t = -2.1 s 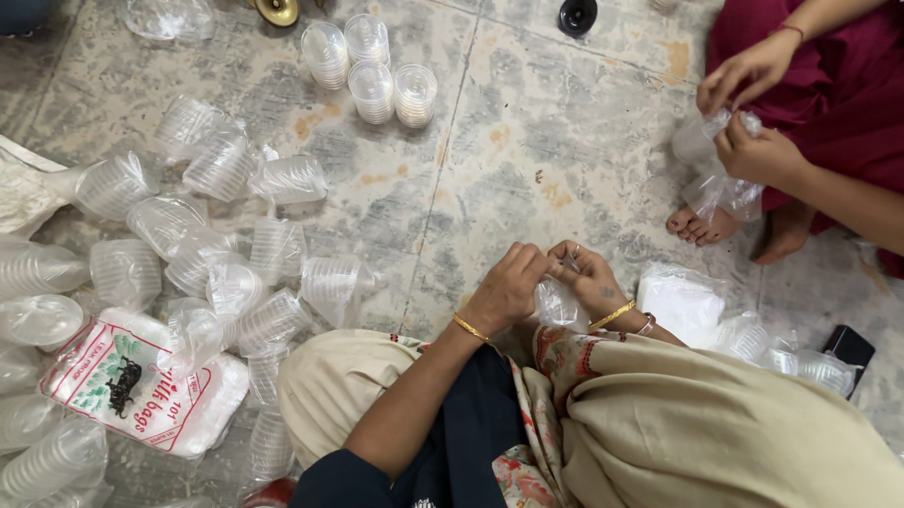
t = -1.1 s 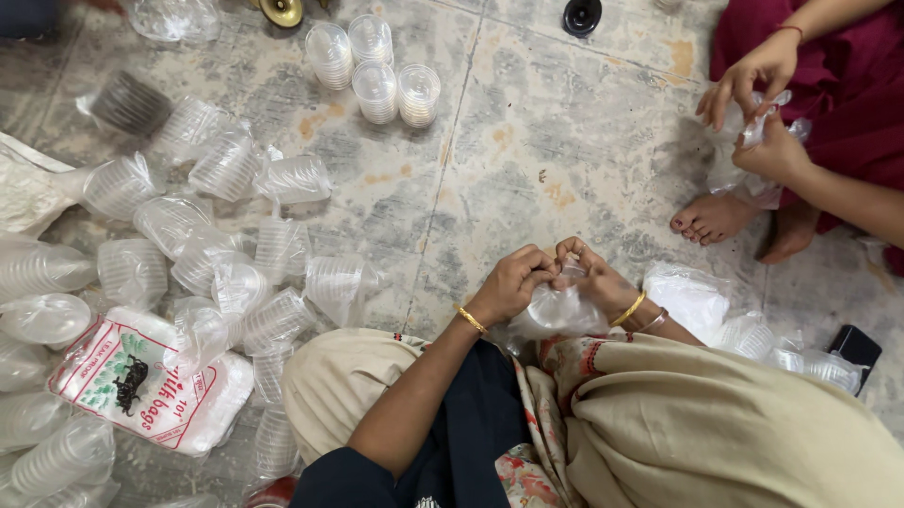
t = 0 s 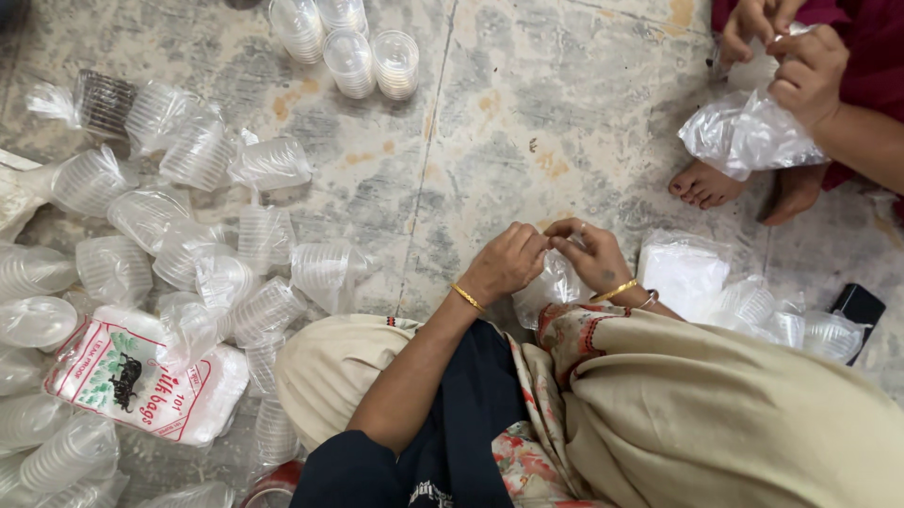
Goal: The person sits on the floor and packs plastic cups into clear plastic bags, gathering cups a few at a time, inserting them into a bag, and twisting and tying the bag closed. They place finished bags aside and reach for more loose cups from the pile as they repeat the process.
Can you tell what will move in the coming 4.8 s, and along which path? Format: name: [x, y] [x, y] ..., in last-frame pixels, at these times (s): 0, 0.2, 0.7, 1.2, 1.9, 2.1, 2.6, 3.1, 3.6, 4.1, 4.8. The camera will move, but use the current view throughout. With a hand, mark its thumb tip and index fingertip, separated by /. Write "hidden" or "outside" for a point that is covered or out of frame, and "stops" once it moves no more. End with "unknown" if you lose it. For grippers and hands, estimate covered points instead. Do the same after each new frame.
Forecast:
right hand: [554, 245]/[551, 233] [553, 252]/[547, 243] [553, 246]/[549, 245] [552, 260]/[551, 253] [538, 257]/[535, 251] [535, 260]/[538, 252] [540, 256]/[537, 253] [546, 258]/[541, 252] [545, 256]/[545, 247] [549, 244]/[546, 234] [541, 248]/[542, 247]

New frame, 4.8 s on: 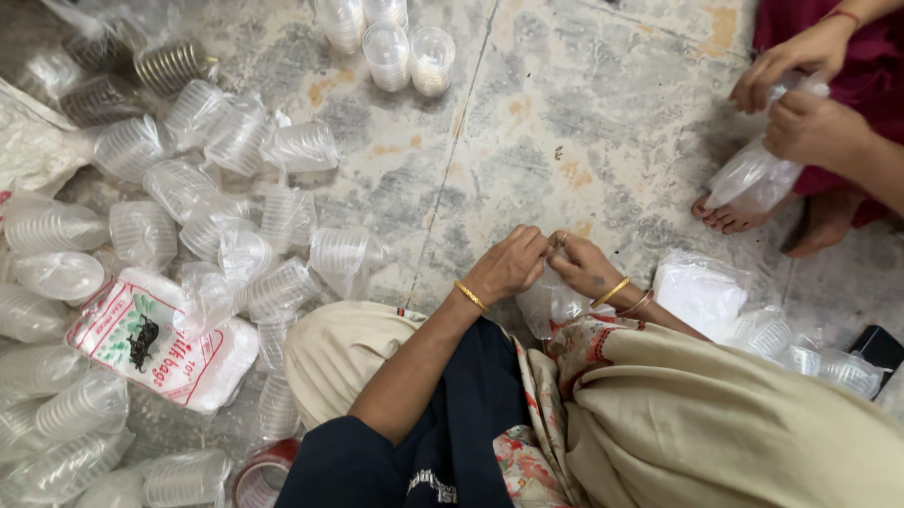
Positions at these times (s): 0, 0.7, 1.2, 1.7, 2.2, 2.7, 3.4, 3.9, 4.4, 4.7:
bagged stack of clear plastic cups: [544, 301] [541, 298] [539, 296] [544, 298] [544, 301] [539, 303] [539, 293] [544, 297] [547, 280] [532, 263]
left hand: [540, 262]/[542, 249] [533, 257]/[536, 247] [533, 248]/[532, 243] [538, 254]/[539, 248] [540, 257]/[539, 249] [539, 262]/[540, 255] [530, 255]/[533, 250] [537, 256]/[538, 249] [525, 255]/[529, 251] [503, 243]/[505, 239]
right hand: [551, 256]/[552, 255] [544, 254]/[542, 251] [545, 250]/[545, 242] [551, 256]/[551, 251] [550, 260]/[548, 250] [549, 264]/[554, 260] [559, 251]/[559, 247] [550, 258]/[551, 254] [572, 257]/[571, 253] [578, 244]/[582, 241]

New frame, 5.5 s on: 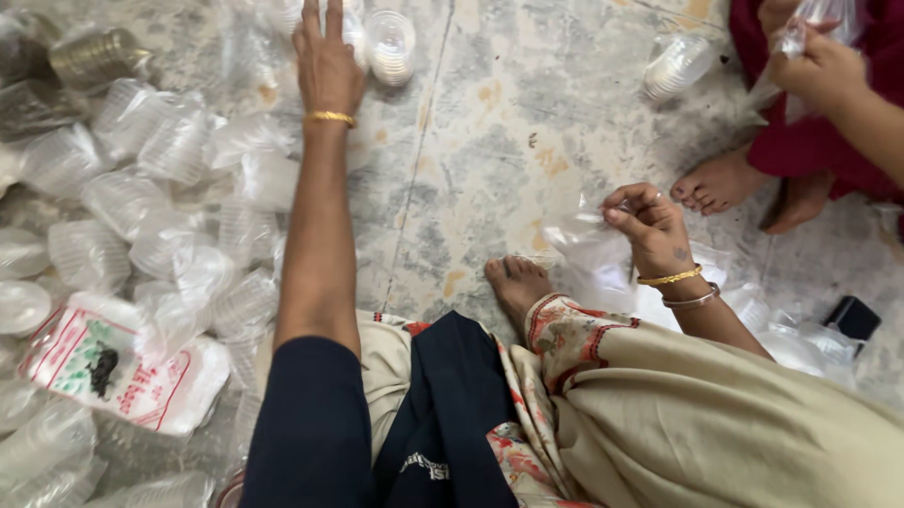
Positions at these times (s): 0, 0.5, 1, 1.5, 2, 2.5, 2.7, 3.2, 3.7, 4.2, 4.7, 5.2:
stack of clear plastic cups: [343, 42] [446, 179] [464, 204] stops
clear plastic bag: [590, 251] [588, 259] [566, 263] [556, 258] [547, 267] [549, 272] [539, 275] [536, 279] [529, 282] [527, 278] [528, 285] [524, 290]
left hand: [351, 42]/outside [455, 202]/[451, 159] [553, 239]/[553, 236] [538, 237]/[526, 228] [537, 233]/[531, 235] [539, 248]/[536, 243] [530, 234]/[526, 236] [536, 240]/[531, 236] [523, 229]/[518, 230] [515, 247]/[518, 241] [517, 231]/[517, 242] [526, 249]/[524, 239]
right hand: [612, 216]/[615, 204] [609, 206]/[611, 201] [561, 226]/[565, 207] [562, 222]/[577, 220] [554, 219]/[551, 219] [568, 207]/[568, 216] [551, 234]/[551, 213] [556, 231]/[554, 232] [549, 232]/[548, 234] [555, 223]/[554, 244] [539, 234]/[551, 230] [547, 231]/[551, 235]

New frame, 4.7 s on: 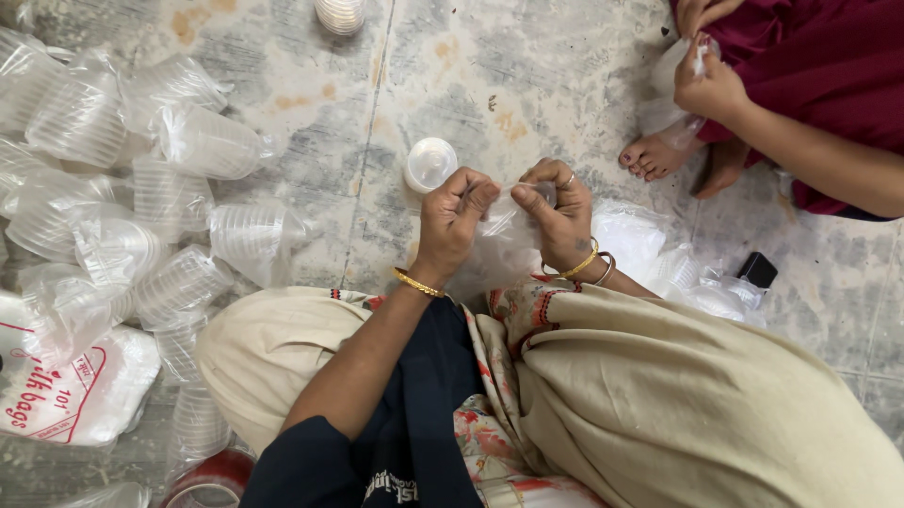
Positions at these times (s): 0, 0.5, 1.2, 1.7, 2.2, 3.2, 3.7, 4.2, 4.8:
stack of clear plastic cups: [431, 165] [431, 165] [431, 165] [431, 165] [439, 162] [480, 222] [470, 185] [505, 219] [492, 187]
clear plastic bag: [504, 240] [503, 245] [490, 257] [485, 263] [456, 156] [481, 213] [470, 182] [505, 216] [492, 187]
clear plastic bag: hidden hidden hidden hidden [478, 236] hidden hidden [542, 251] [523, 241]
left hand: [493, 185]/[492, 197] [508, 201]/[504, 191] [474, 172]/[475, 178] [455, 214]/[452, 202] [404, 147]/[408, 133] [466, 181]/[467, 176] [434, 174]/[435, 166] [511, 240]/[527, 230] [474, 197]/[495, 190]
right hand: [515, 188]/[526, 185] [523, 185]/[526, 189] [544, 164]/[533, 192] [511, 242]/[540, 241] [463, 151]/[459, 148] [505, 168]/[506, 164] [514, 174]/[506, 172] [509, 175]/[506, 186] [517, 180]/[508, 192]

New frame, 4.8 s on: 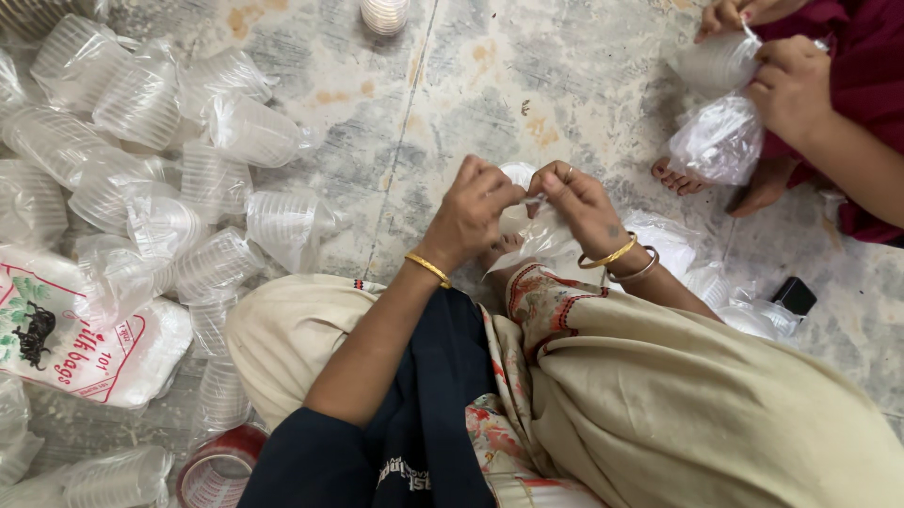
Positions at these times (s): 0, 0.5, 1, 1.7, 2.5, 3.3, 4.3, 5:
stack of clear plastic cups: [516, 190] [518, 209] [519, 202] [522, 210] [528, 231] [509, 189] [516, 201] [124, 39]
clear plastic bag: [516, 190] [518, 209] [519, 202] [522, 210] [528, 231] [511, 192] [517, 201] [124, 39]
clear plastic bag: [544, 247] [625, 167] [547, 256] [569, 249] [563, 258] hidden [654, 191] [565, 231]
left hand: [497, 200]/[519, 193] [514, 210]/[525, 201] [518, 229]/[524, 200] [530, 233]/[534, 227] [509, 209]/[531, 200] [514, 213]/[515, 207] [506, 212]/[511, 206] [482, 189]/[462, 135]
right hand: [541, 185]/[531, 197] [539, 199]/[539, 191] [536, 203]/[534, 172] [545, 187]/[547, 190] [545, 207]/[545, 183] [539, 209]/[536, 197] [554, 190]/[558, 179] [631, 132]/[592, 148]

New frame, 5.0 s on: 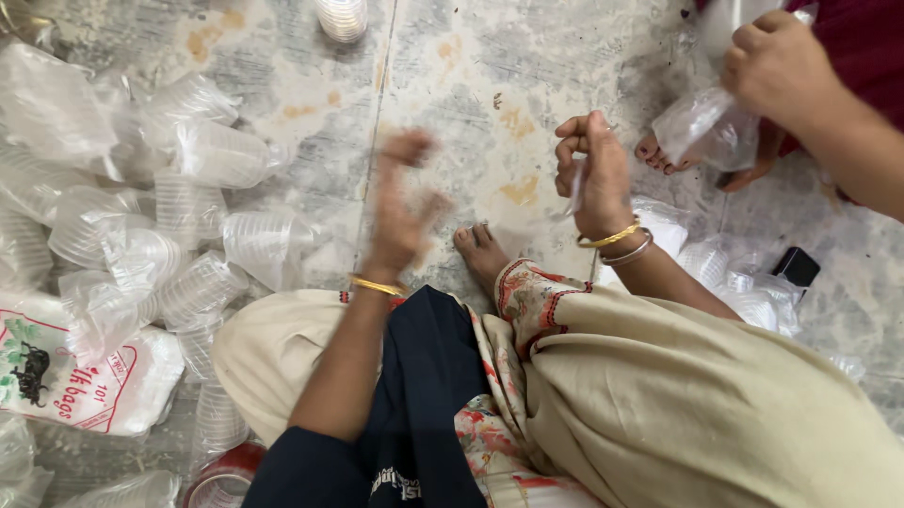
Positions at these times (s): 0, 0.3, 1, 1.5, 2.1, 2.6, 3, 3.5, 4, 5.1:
stack of clear plastic cups: [342, 17] [342, 17] [342, 17] outside [456, 121] [442, 121] [442, 121] [442, 121] [442, 121] [474, 170]
clear plastic bag: [544, 223] [525, 216] [525, 202] [541, 200] [550, 216] [547, 196] [531, 194] [532, 202] [513, 181] [476, 178]
left hand: [448, 190]/[422, 136] [490, 197]/[497, 197] [493, 208]/[491, 206] outside [484, 129]/[472, 95] [515, 161]/[510, 174] [526, 183]/[517, 170] [505, 186]/[513, 189] [455, 173]/[454, 154] [436, 129]/[444, 132]
right hand: [600, 115]/[564, 135] [579, 123]/[553, 127] [534, 226]/[528, 144] [569, 178]/[573, 169] [565, 157]/[565, 153] [555, 160]/[580, 126] [550, 147]/[550, 162] [542, 147]/[529, 163] [571, 157]/[582, 159] [487, 121]/[482, 127]

